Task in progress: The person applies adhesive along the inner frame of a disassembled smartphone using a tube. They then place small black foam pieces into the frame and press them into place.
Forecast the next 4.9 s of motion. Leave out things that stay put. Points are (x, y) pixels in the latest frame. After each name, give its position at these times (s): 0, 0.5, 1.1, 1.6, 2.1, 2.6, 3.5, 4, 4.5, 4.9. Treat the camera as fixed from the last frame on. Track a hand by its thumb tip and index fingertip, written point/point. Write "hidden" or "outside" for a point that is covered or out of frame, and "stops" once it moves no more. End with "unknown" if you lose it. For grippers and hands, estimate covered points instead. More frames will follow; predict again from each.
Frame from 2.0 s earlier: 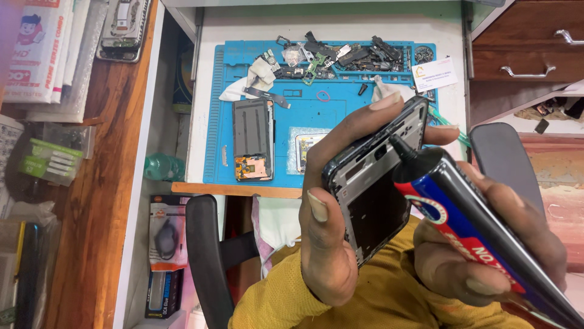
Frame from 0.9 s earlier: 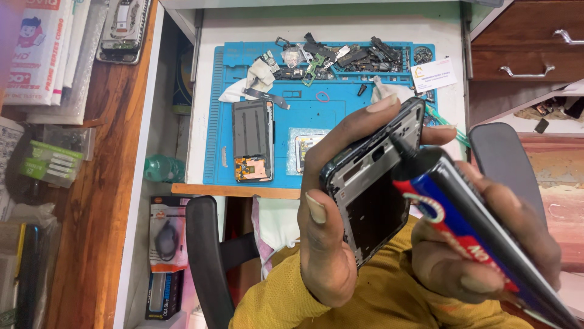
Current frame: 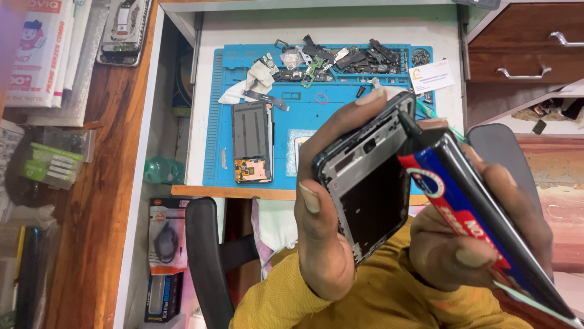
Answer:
blue and red adhesive tube: (470, 212) (459, 210) (456, 198) (447, 207) (441, 215) (458, 195) (469, 194) stops
left hand: (301, 189)/(368, 115) (296, 179)/(361, 113) (299, 171)/(358, 108) (296, 170)/(360, 105) (298, 169)/(360, 107) (294, 171)/(343, 107) (291, 167)/(338, 115) (294, 171)/(341, 114) (298, 180)/(344, 117) (300, 183)/(342, 118)
right hand: (485, 252)/(512, 180) (458, 250)/(480, 172) (451, 224)/(475, 159) (438, 236)/(459, 168) (435, 239)/(460, 168) (458, 222)/(486, 157) (469, 221)/(496, 154) (468, 224)/(499, 157) (472, 224)/(503, 157) (473, 226)/(505, 164)

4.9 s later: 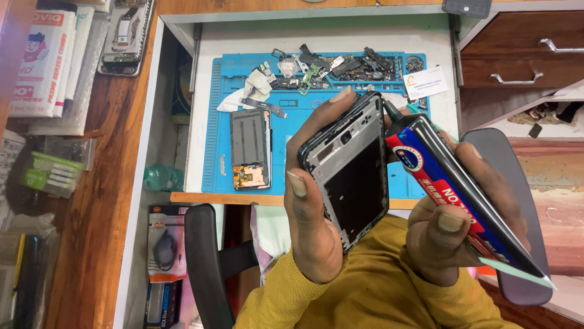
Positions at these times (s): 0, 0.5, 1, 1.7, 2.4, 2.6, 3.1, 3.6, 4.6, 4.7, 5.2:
black and silver smartphone frame: (346, 174) (345, 173) (343, 171) (344, 173) (340, 168) (338, 168) (338, 167) (312, 166) (347, 186) (335, 172) (333, 165)
blue and red adhesive tube: (454, 194) (453, 195) (445, 200) (432, 202) (415, 205) (414, 204) (410, 204) (474, 188) (480, 131) (484, 194) (385, 242)
left hand: (290, 181)/(330, 121) (288, 178)/(335, 114) (292, 179)/(340, 110) (297, 186)/(340, 115) (299, 191)/(333, 115) (296, 193)/(330, 116) (296, 193)/(329, 117) (266, 223)/(273, 118) (271, 141)/(365, 128) (255, 137)/(349, 122) (243, 147)/(351, 119)
right hand: (455, 220)/(485, 162) (453, 220)/(488, 166) (446, 215)/(465, 163) (426, 219)/(453, 164) (406, 218)/(437, 169) (402, 216)/(434, 170) (396, 218)/(433, 173) (497, 201)/(476, 153) (515, 169)/(485, 117) (515, 225)/(516, 160) (389, 281)/(394, 203)

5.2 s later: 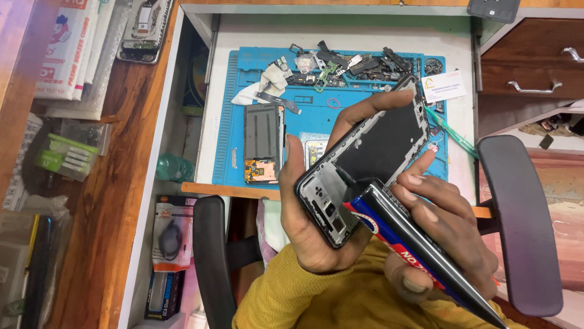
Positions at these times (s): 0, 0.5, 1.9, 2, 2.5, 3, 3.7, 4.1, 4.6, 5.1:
blue and red adhesive tube: (415, 245) (414, 247) (428, 239) (435, 235) (437, 234) (438, 234) (443, 230) (448, 226) (453, 223) (459, 218)
left hand: (274, 139)/(385, 116) (274, 146)/(388, 121) (279, 151)/(393, 124) (279, 151)/(395, 123) (277, 149)/(397, 118) (277, 145)/(395, 120) (277, 142)/(395, 118) (274, 147)/(393, 120) (272, 144)/(394, 118) (268, 148)/(392, 121)
right hand: (420, 284)/(425, 205) (419, 285)/(424, 208) (431, 271)/(434, 196) (434, 267)/(436, 191) (438, 264)/(442, 197) (443, 259)/(445, 196) (445, 254)/(448, 189) (451, 252)/(450, 181) (453, 252)/(453, 182) (458, 244)/(456, 177)

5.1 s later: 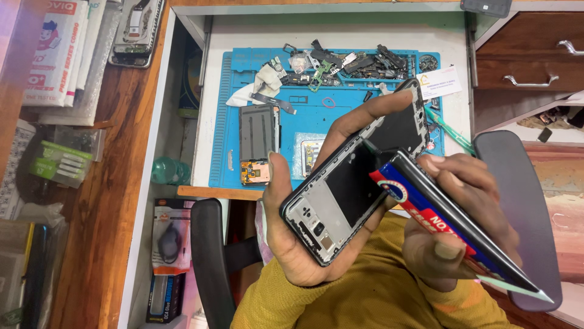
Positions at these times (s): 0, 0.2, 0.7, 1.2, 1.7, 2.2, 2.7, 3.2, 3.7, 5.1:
black and silver smartphone frame: (358, 172) (357, 172) (355, 172) (357, 173) (356, 175) (356, 176) (356, 177) (354, 179) (354, 180) (357, 184)
blue and red adhesive tube: (447, 218) (443, 219) (445, 210) (447, 213) (454, 206) (457, 207) (461, 201) (466, 195) (468, 194) (482, 185)
left hand: (255, 153)/(378, 123) (256, 152)/(377, 119) (254, 146)/(378, 110) (255, 152)/(380, 106) (255, 165)/(369, 99) (256, 169)/(361, 103) (260, 173)/(362, 103) (255, 176)/(370, 90) (256, 173)/(372, 85) (259, 177)/(372, 89)
right hand: (446, 243)/(444, 176) (445, 244)/(442, 178) (444, 232)/(445, 170) (448, 236)/(448, 173) (454, 227)/(455, 168) (454, 226)/(459, 166) (460, 218)/(462, 162) (465, 214)/(468, 159) (468, 210)/(472, 154) (484, 203)/(487, 147)

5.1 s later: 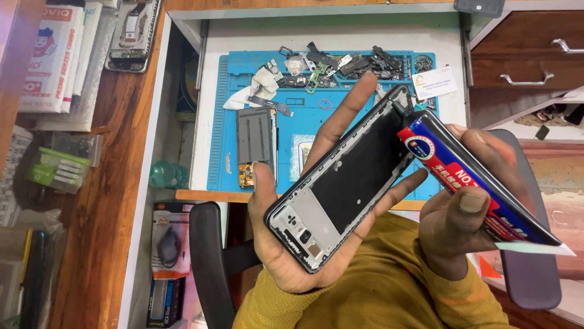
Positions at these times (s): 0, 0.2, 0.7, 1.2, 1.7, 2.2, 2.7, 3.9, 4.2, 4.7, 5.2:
blue and red adhesive tube: (472, 179) (469, 183) (468, 186) (468, 187) (476, 180) (478, 180) (481, 176) (484, 174) stops
left hand: (248, 171)/(361, 87) (249, 170)/(363, 86) (250, 171)/(362, 89) (248, 171)/(362, 88) (252, 174)/(364, 92) (253, 174)/(364, 93) (254, 177)/(363, 95) (251, 178)/(363, 96) (249, 177)/(363, 96) (247, 180)/(361, 100) (241, 179)/(361, 100)
right hand: (473, 197)/(477, 142) (471, 199)/(470, 145) (470, 199)/(469, 147) (469, 200)/(472, 147) (480, 198)/(476, 142) (481, 199)/(481, 140) (486, 190)/(477, 137) (489, 182)/(489, 139) (493, 176)/(494, 138) (491, 181)/(492, 138) (494, 178)/(496, 138)

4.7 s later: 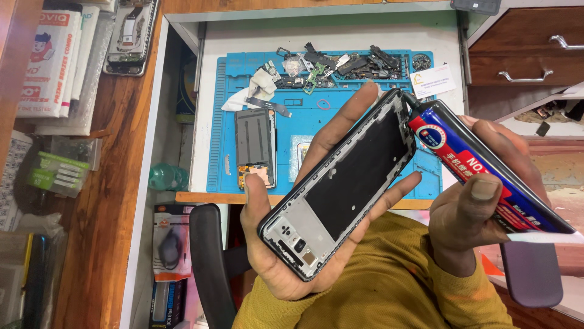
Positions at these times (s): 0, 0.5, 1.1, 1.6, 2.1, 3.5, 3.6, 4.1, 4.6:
black and silver smartphone frame: (341, 184) (340, 185) (340, 184) (337, 183) (335, 184) (331, 186) (329, 186) (318, 183) (317, 186)
blue and red adhesive tube: (483, 171) (485, 172) (485, 173) (482, 175) (485, 176) (479, 178) (478, 178) (514, 182) (490, 187)
left hand: (241, 179)/(357, 99) (235, 178)/(356, 99) (236, 176)/(356, 101) (231, 175)/(353, 101) (230, 176)/(353, 102) (226, 180)/(352, 104) (226, 179)/(351, 106) (199, 175)/(335, 105) (194, 182)/(334, 115)
right hand: (487, 178)/(489, 135) (491, 175)/(494, 136) (488, 181)/(489, 139) (483, 181)/(482, 138) (490, 186)/(487, 140) (481, 185)/(474, 141) (479, 185)/(472, 141) (541, 202)/(522, 152) (506, 203)/(497, 156)

